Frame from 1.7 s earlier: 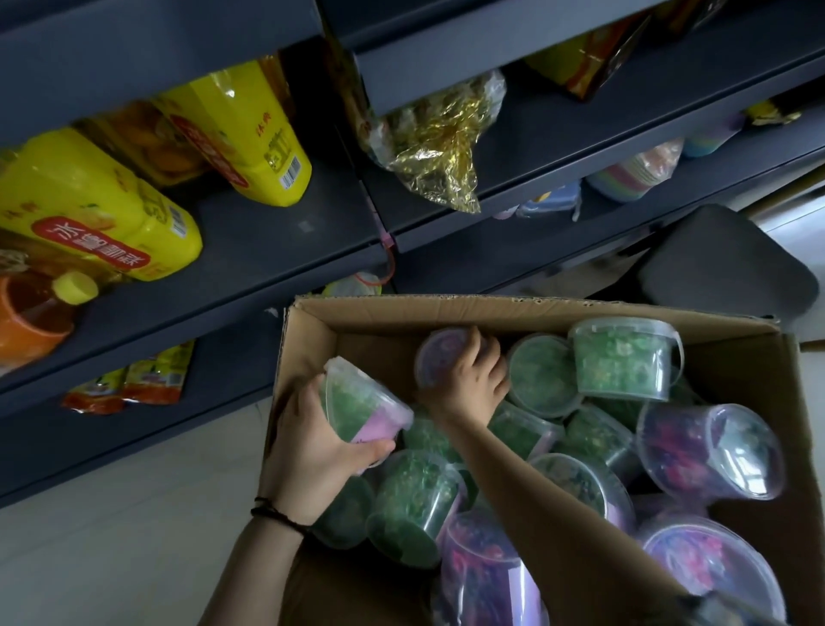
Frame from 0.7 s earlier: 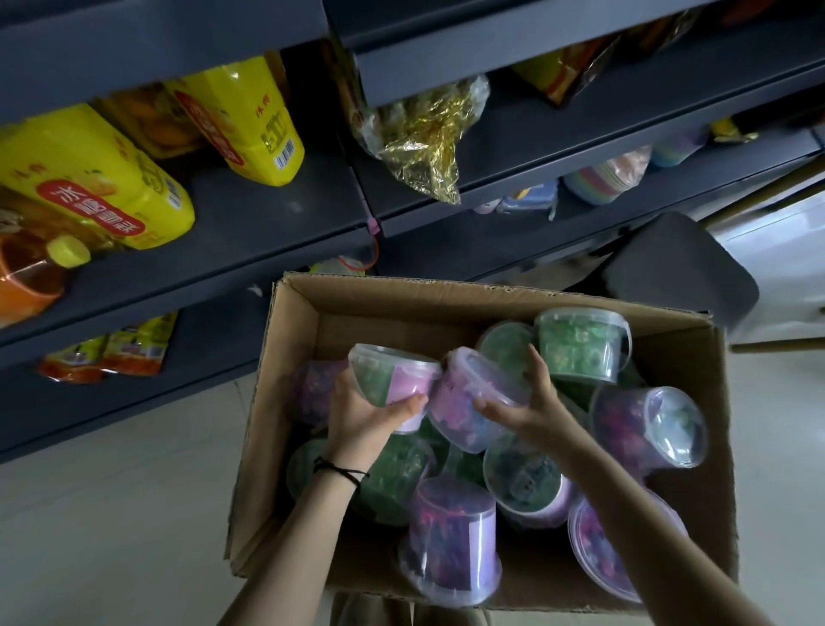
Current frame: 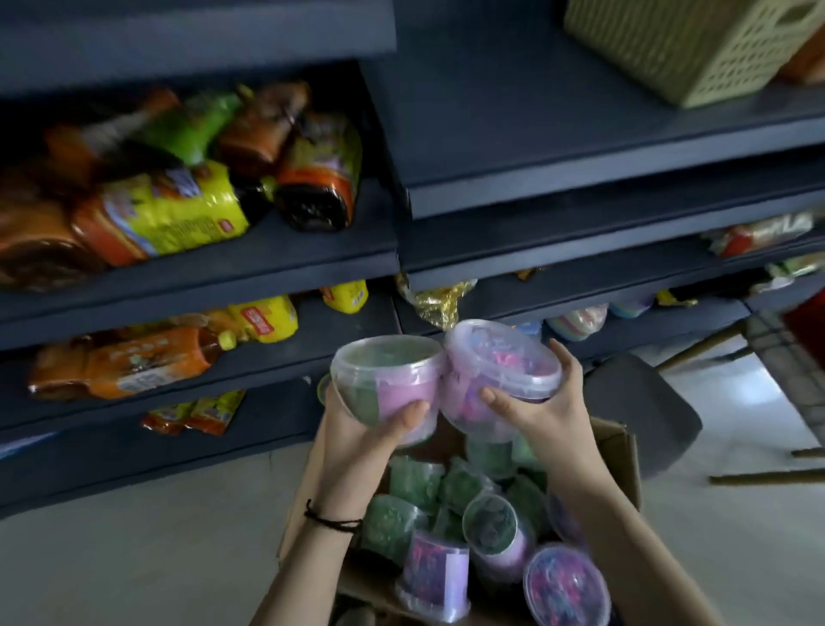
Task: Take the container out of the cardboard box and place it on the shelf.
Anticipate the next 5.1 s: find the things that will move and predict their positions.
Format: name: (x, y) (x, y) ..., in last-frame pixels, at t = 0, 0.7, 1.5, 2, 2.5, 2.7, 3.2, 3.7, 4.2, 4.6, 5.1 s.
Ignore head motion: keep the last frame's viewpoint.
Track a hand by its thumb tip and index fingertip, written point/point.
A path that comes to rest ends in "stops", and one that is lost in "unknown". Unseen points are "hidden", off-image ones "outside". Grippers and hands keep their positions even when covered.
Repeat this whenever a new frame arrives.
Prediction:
clear tub of green pods: (387, 385) hidden outside outside outside outside stops
clear tub of purple pods: (496, 377) outside outside outside outside outside stops
clear tub of purple pods: (354, 461) (354, 461) (354, 461) (354, 461) (354, 461) (354, 461) (354, 461) (354, 461) (363, 456) (369, 465) (379, 451)
clear tub of green pods: (415, 480) (415, 480) (415, 480) (415, 480) (415, 480) (415, 480) (415, 480) (415, 480) (416, 477) (414, 471) (444, 449)

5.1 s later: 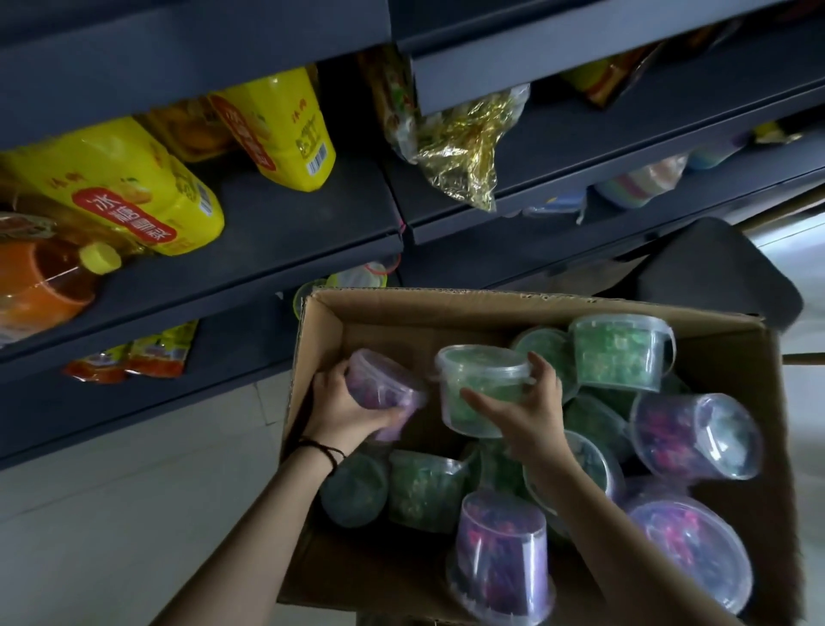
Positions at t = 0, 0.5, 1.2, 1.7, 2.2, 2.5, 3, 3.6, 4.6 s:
clear tub of purple pods: (384, 392) (335, 438) hidden hidden hidden hidden hidden hidden hidden
clear tub of green pods: (482, 387) (527, 392) hidden hidden hidden hidden hidden hidden hidden
left hand: (416, 414)/(368, 368) (370, 484)/(331, 371) unknown
right hand: (457, 393)/(522, 351) (527, 424)/(570, 291) unknown

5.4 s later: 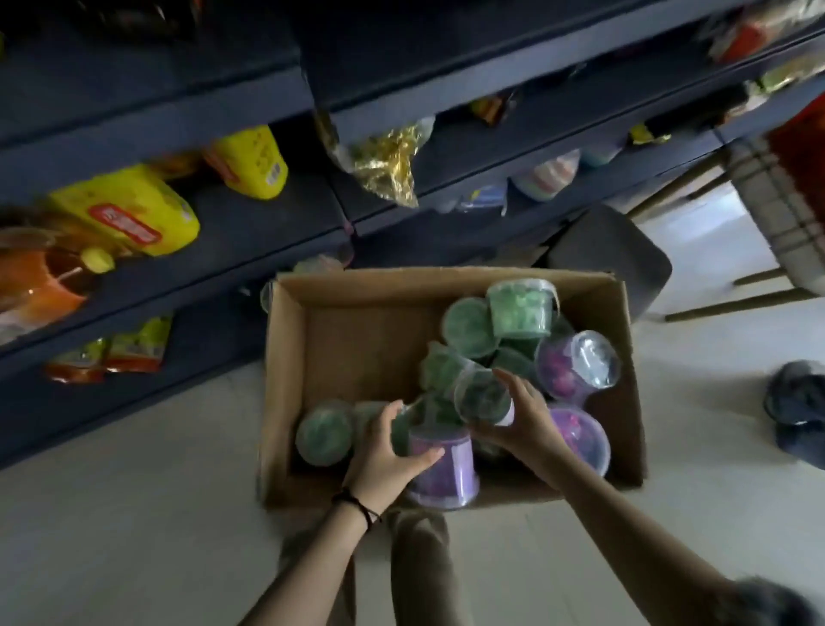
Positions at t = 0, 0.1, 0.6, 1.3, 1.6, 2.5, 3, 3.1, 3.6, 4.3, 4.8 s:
clear tub of purple pods: (443, 466) (444, 465) (415, 437) (410, 451) (387, 434) hidden hidden hidden hidden hidden hidden
clear tub of green pods: (485, 398) (483, 397) (481, 386) (469, 390) (462, 385) hidden hidden hidden hidden hidden hidden
left hand: (444, 452)/(404, 406) (466, 455)/(417, 409) (416, 428)/(368, 389) (417, 490)/(396, 408) (405, 463)/(373, 417) unknown
right hand: (467, 429)/(492, 373) (466, 426)/(485, 363) (477, 404)/(492, 334) (452, 396)/(508, 366) (444, 393)/(473, 368) unknown

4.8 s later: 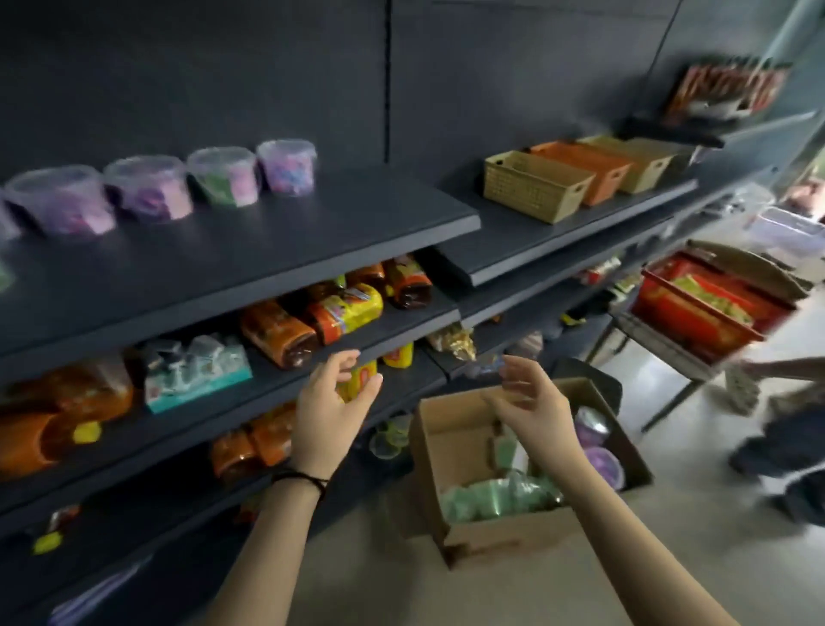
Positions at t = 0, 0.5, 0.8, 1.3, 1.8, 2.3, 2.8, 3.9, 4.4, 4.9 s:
clear tub of green pods: (507, 450) (507, 450) (507, 450) (513, 445) (505, 448) (485, 376) (437, 290) (77, 244) (45, 227) (40, 220)
clear tub of green pods: (542, 404) (542, 404) (542, 404) (540, 401) (535, 406) (520, 347) (479, 239) (200, 229) (162, 216) (162, 211)
left hand: (376, 374)/(362, 352) (502, 431)/(488, 415) (523, 426)/(502, 416) (538, 437)/(493, 437) (528, 437)/(487, 448) (506, 371)/(476, 372) (503, 290)/(381, 288) (127, 250)/(19, 232) (90, 245)/outside (81, 242)/(19, 241)
right hand: (482, 395)/(498, 361) (567, 442)/(576, 422) (551, 425)/(560, 411) (529, 403)/(552, 391) (530, 407)/(550, 394) (524, 353)/(524, 333) (504, 264)/(490, 210) (176, 247)/(222, 197) (137, 242)/(162, 198) (145, 234)/(199, 190)

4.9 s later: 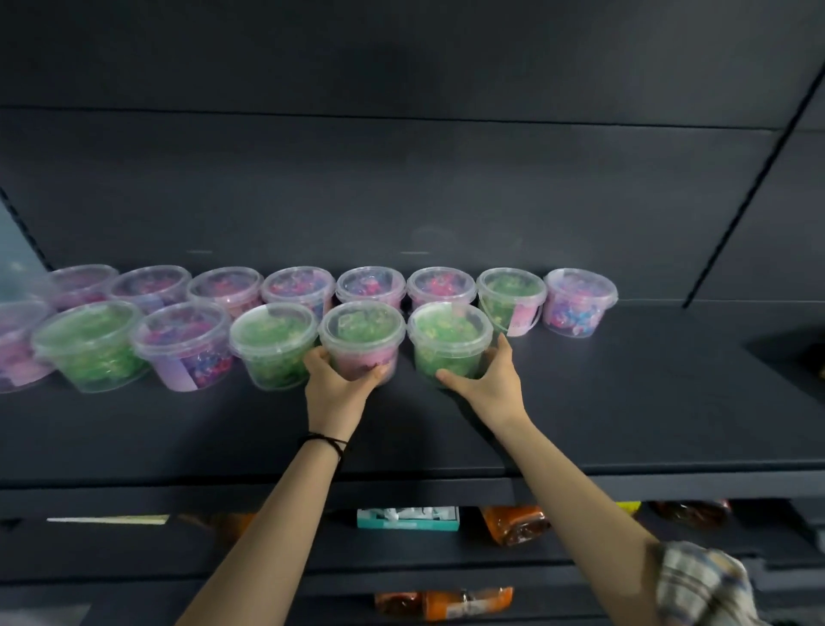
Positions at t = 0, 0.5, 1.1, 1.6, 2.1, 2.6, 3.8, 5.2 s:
clear tub of green pods: outside outside outside outside outside outside (802, 492) (530, 345)
clear tub of green pods: outside outside outside outside outside outside outside (617, 345)
left hand: (383, 368)/(340, 353) (534, 446)/(506, 419) outside outside outside outside outside/(722, 447) (718, 462)/(683, 446)
right hand: (437, 374)/(494, 331) (681, 480)/(712, 438) outside outside outside outside outside outside

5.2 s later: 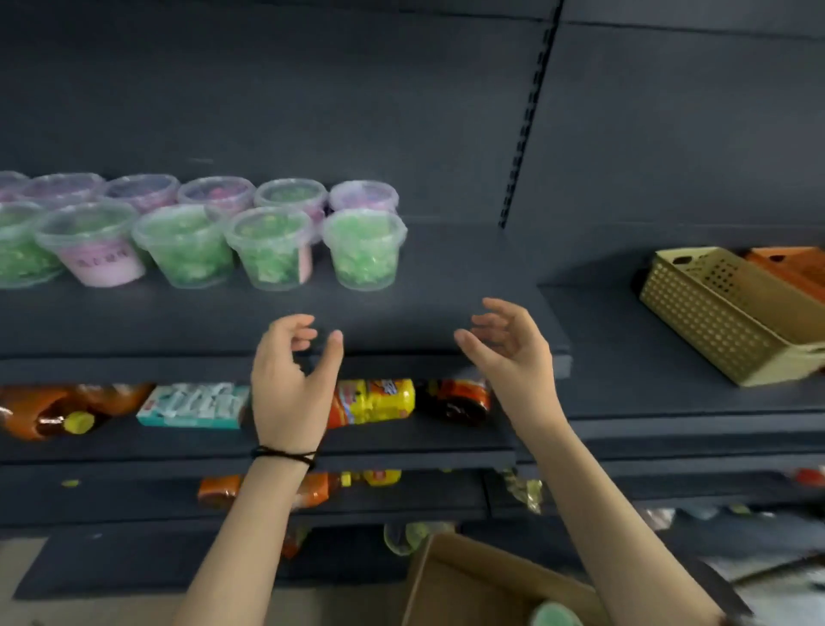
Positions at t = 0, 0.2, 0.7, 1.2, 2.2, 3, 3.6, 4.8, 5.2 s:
clear tub of green pods: outside outside outside outside outside (537, 534) outside outside outside
left hand: (334, 332)/(313, 320) (465, 488)/(443, 464) outside outside outside outside/(371, 545) outside outside outside
right hand: (459, 338)/(480, 309) (554, 480)/(572, 435) outside outside outside (509, 596)/(569, 492) outside outside outside

